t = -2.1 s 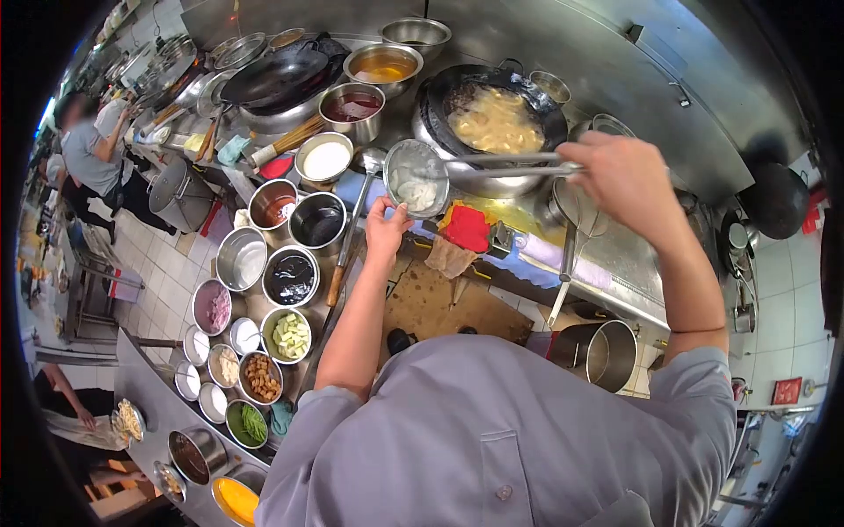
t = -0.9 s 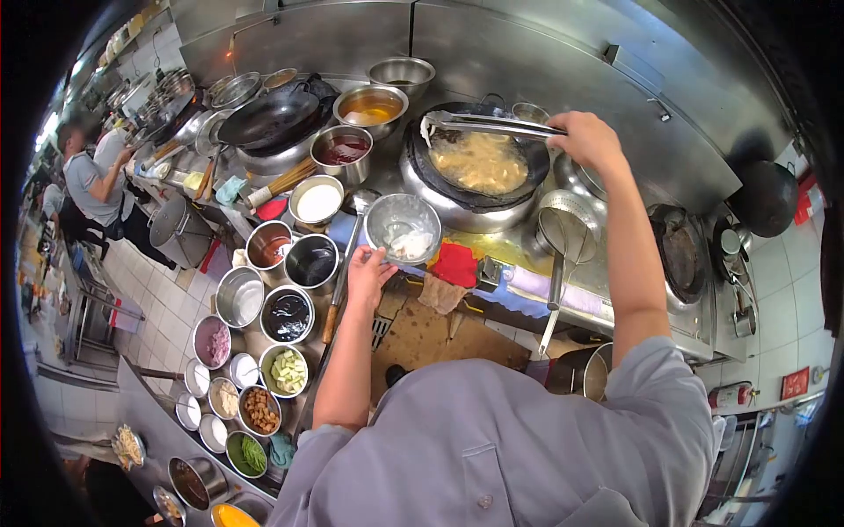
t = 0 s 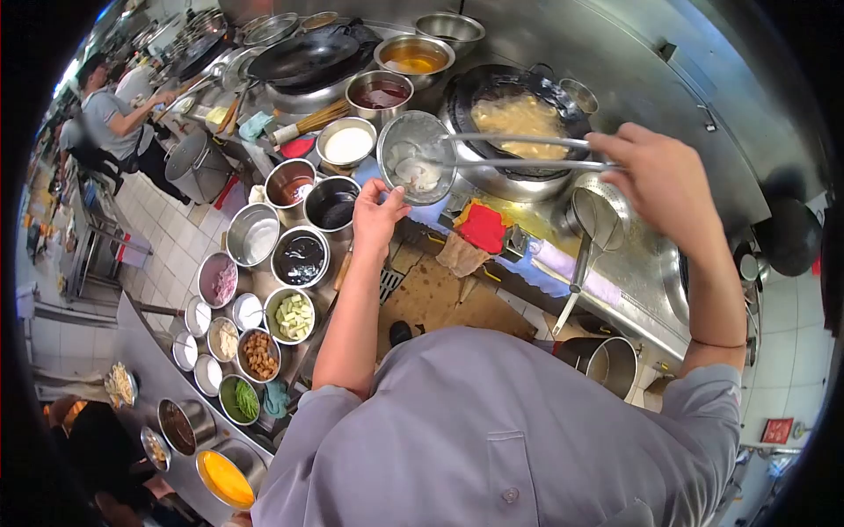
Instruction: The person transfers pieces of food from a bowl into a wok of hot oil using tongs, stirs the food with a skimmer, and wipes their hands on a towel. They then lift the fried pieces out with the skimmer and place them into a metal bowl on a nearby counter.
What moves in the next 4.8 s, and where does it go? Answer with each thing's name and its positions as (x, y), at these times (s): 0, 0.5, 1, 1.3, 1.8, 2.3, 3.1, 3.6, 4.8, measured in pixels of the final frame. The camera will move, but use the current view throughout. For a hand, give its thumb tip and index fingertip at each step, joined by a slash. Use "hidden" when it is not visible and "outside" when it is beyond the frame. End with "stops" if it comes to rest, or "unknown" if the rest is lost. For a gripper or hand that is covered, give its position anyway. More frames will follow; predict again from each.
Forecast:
small steel bowl with batter: (417, 158) (440, 155) (434, 166) (397, 167) (446, 160) (470, 169) (458, 157) (456, 129) (477, 79)
long metal tongs: (525, 152) (538, 133) (566, 93) (536, 84) (540, 179) (616, 123) (554, 161) (583, 104) (548, 76)
left hand: (402, 188)/(391, 193) (424, 184)/(414, 187) (407, 191)/(398, 194) (389, 197)/(381, 201) (415, 182)/(408, 185) (431, 187)/(420, 188) (428, 178)/(420, 181) (432, 147)/(422, 148) (460, 82)/(450, 83)
right hand: (614, 175)/(606, 145) (636, 167)/(630, 141) (601, 118)/(607, 110) (603, 116)/(604, 98) (619, 190)/(613, 177) (675, 161)/(672, 141) (622, 168)/(612, 152) (666, 146)/(661, 120) (597, 105)/(602, 89)

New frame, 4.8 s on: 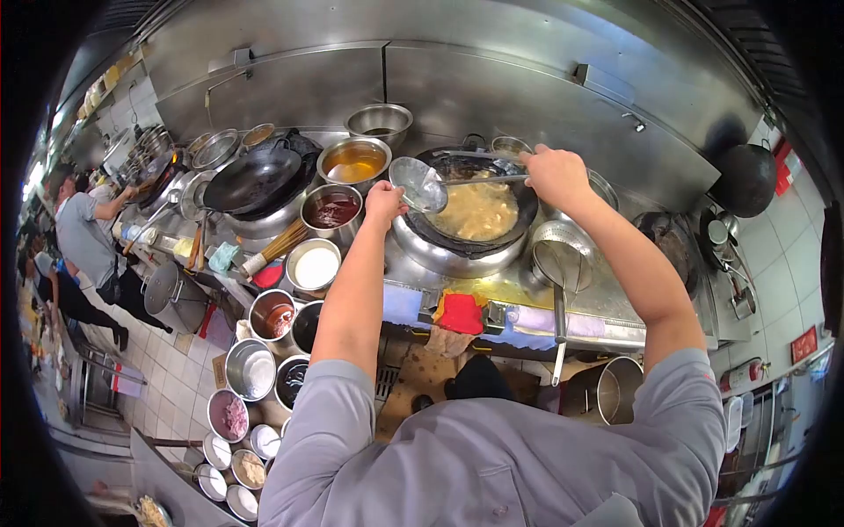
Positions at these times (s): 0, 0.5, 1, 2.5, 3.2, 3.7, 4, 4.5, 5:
small steel bowl with batter: (418, 184) (402, 196) (393, 200) outside outside hidden hidden hidden hidden
long metal tongs: (481, 167) (482, 163) (479, 179) (497, 301) (453, 368) (614, 263) (635, 266) (612, 218) (592, 179)
left hand: (403, 189)/(395, 192) (390, 202)/(383, 204) (372, 215)/(365, 220) outside outside (771, 408)/(769, 391) (762, 374)/(762, 342) outside (411, 455)/(410, 456)
right hand: (532, 180)/(533, 162) (526, 175)/(531, 164) (548, 189)/(540, 167) (509, 309)/(500, 322) (505, 372)/(494, 383) (624, 303)/(621, 311) (643, 307)/(644, 301) (622, 227)/(624, 229) (615, 201)/(613, 208)

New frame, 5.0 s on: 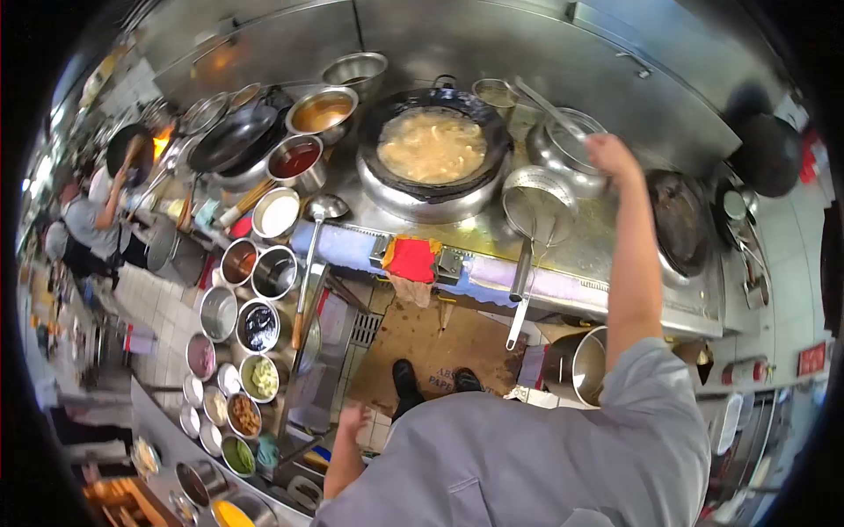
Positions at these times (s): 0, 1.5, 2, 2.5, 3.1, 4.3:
long metal tongs: (555, 113) (568, 355) hidden hidden hidden hidden
left hand: (363, 404)/(364, 404) (353, 445)/(349, 447) (379, 422)/(380, 428) (380, 425)/(372, 427) (350, 394)/(346, 398) (340, 403)/(342, 405)
right hand: (586, 139)/(585, 148) (569, 362)/(565, 365) (516, 444)/(520, 445) (546, 387)/(547, 394) (504, 440)/(506, 441) (463, 438)/(463, 441)

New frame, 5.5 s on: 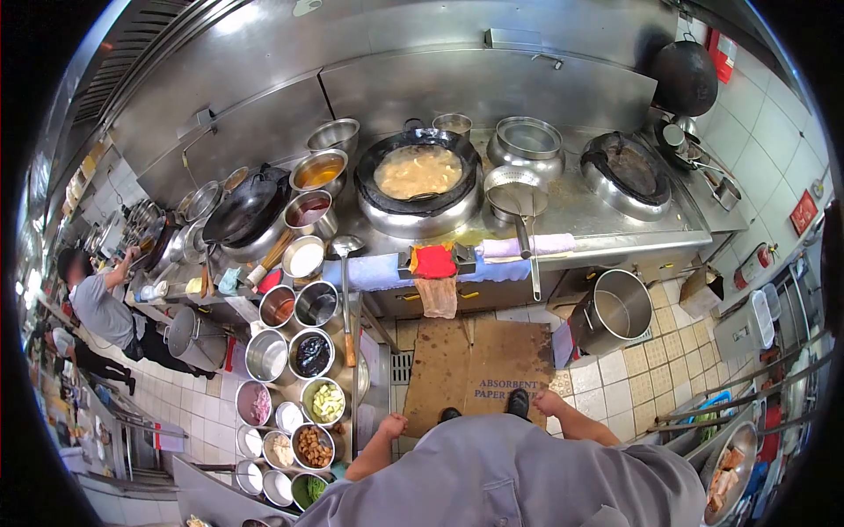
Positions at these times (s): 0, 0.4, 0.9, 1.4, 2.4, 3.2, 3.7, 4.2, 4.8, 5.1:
right hand: (530, 402)/(533, 406) (528, 401)/(531, 407) (528, 403)/(530, 408) (530, 402)/(531, 408) (534, 409)/(532, 407) (531, 402)/(529, 407) (534, 403)/(532, 408) (526, 405)/(527, 410) (529, 405)/(529, 410) (532, 375)/(530, 383)

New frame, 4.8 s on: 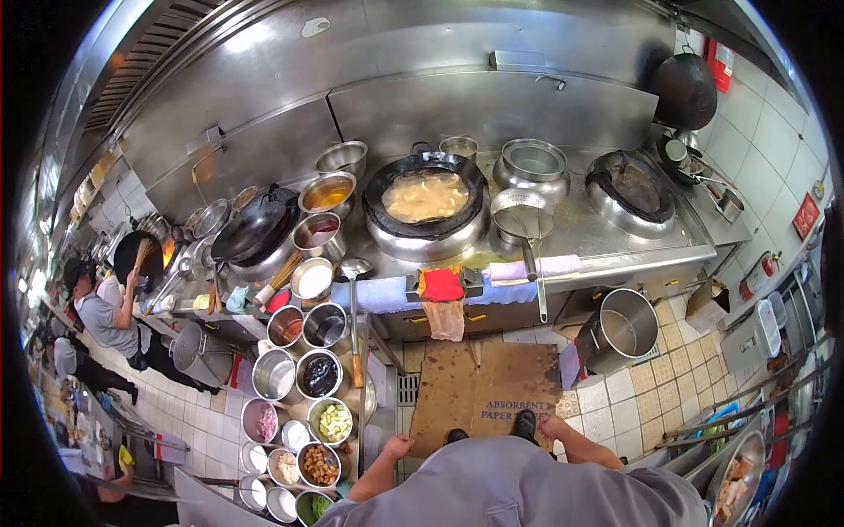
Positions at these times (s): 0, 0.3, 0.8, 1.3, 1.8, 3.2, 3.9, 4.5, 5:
wire mesh skimmer with long flat handle: (531, 245) (531, 245) (532, 228) (436, 189) (429, 165) (426, 176) (430, 180) (442, 177) (437, 156)
left hand: (414, 441)/(412, 447) (411, 443)/(410, 448) (400, 439)/(401, 440) (428, 456)/(428, 459) (420, 456)/(421, 458) (417, 478)/(418, 479) (417, 478)/(420, 481) (393, 436)/(395, 436) (422, 476)/(424, 479)
right hand: (536, 425)/(536, 430) (539, 395)/(537, 403) (550, 265)/(553, 253) (487, 215)/(485, 216) (465, 188)/(466, 189) (462, 199)/(463, 203) (481, 190)/(479, 190) (480, 208)/(478, 206) (467, 182)/(467, 183)

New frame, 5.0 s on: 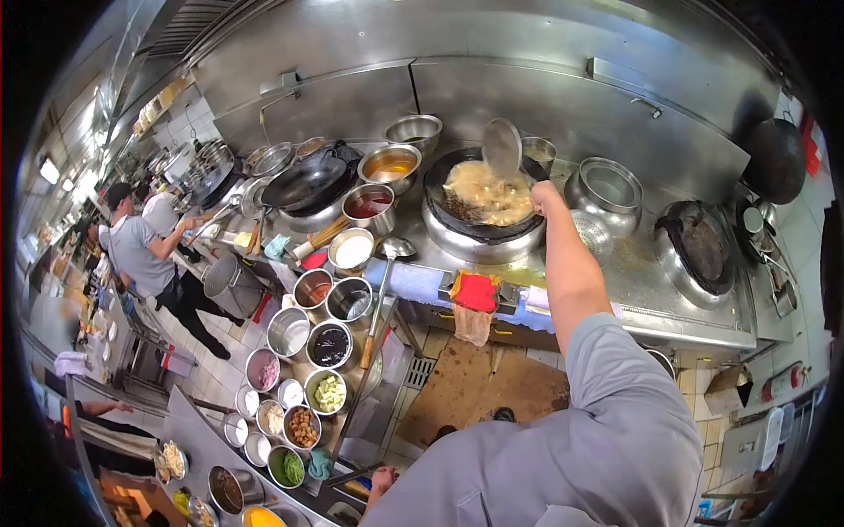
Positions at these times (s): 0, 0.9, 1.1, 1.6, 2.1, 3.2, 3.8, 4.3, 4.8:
wire mesh skimmer with long flat handle: (509, 157) (533, 168) (514, 179) (584, 244) (578, 280) (578, 280) (578, 280) (584, 274) (607, 225)
left hand: (393, 465)/(395, 469) (389, 430)/(391, 432) (390, 438)/(392, 440) (387, 457)/(387, 460) (400, 405)/(401, 409) (424, 424)/(424, 423) (421, 439)/(425, 440) (419, 429)/(424, 430) (393, 405)/(395, 406)
right hand: (531, 195)/(531, 196) (538, 229)/(538, 222) (524, 223)/(521, 219) (588, 307)/(594, 295) (588, 363)/(580, 367) (562, 404)/(560, 406) (573, 418)/(573, 421) (579, 341)/(590, 329) (615, 295)/(623, 283)

